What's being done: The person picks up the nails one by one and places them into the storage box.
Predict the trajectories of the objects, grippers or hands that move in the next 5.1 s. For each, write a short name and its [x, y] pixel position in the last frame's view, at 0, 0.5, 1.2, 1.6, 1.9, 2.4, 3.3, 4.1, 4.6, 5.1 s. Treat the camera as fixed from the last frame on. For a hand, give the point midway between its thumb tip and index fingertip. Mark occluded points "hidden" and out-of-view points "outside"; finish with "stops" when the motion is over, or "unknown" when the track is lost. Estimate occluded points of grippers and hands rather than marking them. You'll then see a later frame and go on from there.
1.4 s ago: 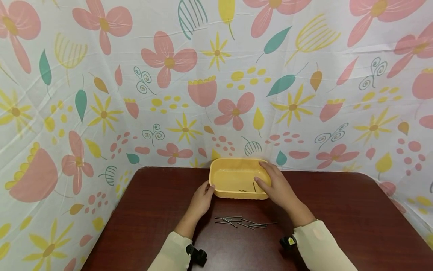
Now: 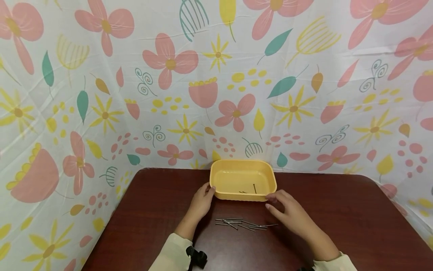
thin metal nail: [269, 225] [269, 225] [266, 225] [267, 225] [265, 224] [265, 221] [262, 195] [257, 179] [256, 176] [249, 189]
right hand: [272, 203] [275, 224] [277, 226] [277, 225] [277, 224] [277, 222] [274, 197] [270, 182] [268, 179] [266, 172]

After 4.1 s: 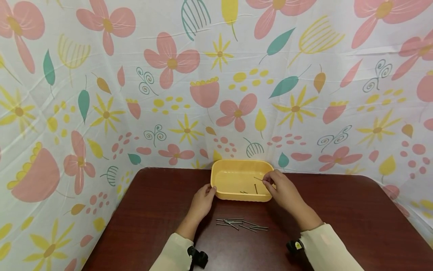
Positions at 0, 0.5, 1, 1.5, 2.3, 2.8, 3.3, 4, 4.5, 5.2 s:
thin metal nail: [258, 179] [257, 176] [250, 190] stops
right hand: [271, 182] [269, 180] [267, 172] [267, 174] [268, 182] [269, 193] [267, 204] [265, 221] [266, 228] [268, 228]

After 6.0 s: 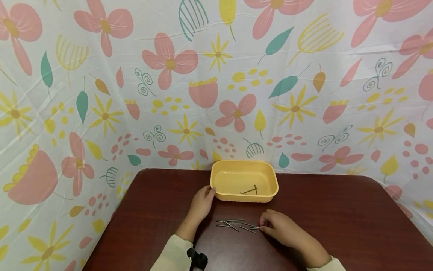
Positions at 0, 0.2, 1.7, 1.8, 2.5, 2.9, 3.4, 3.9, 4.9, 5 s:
thin metal nail: [256, 227] [256, 226] [257, 188] [257, 186] [258, 182] hidden hidden hidden hidden hidden
right hand: [268, 228] [268, 227] [268, 191] [268, 190] [268, 185] [268, 177] [268, 178] [268, 183] [265, 212] [265, 216]

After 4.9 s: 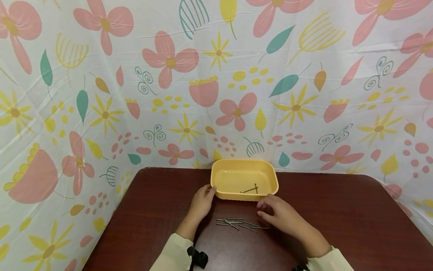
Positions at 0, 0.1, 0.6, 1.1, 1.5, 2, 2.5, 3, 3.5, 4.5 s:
thin metal nail: [258, 227] [258, 227] [258, 227] [254, 226] [254, 225] [254, 226] [254, 224] [254, 224] [255, 223] [256, 196]
right hand: [265, 211] [265, 215] [266, 226] [266, 226] [266, 226] [266, 226] [266, 226] [266, 225] [266, 224] [266, 201]

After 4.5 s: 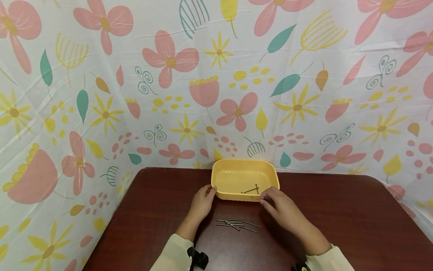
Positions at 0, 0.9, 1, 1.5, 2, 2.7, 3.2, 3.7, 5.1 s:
thin metal nail: [256, 196] [255, 181] [255, 180] [256, 179] [251, 193] hidden hidden hidden hidden
right hand: [267, 202] [266, 185] [266, 184] [266, 182] [264, 178] [264, 184] [262, 197] [258, 215] [262, 224]

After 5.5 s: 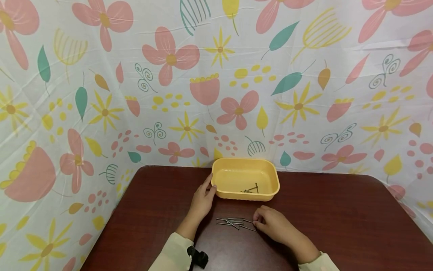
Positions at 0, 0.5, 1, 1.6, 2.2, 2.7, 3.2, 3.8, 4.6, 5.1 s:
thin metal nail: [249, 221] [249, 220] [250, 209] [252, 201] [253, 186] [255, 181] [257, 181] [252, 191] stops
right hand: [262, 223] [261, 218] [263, 212] [263, 205] [265, 191] [268, 185] [269, 179] [269, 175] [267, 180] [266, 185]

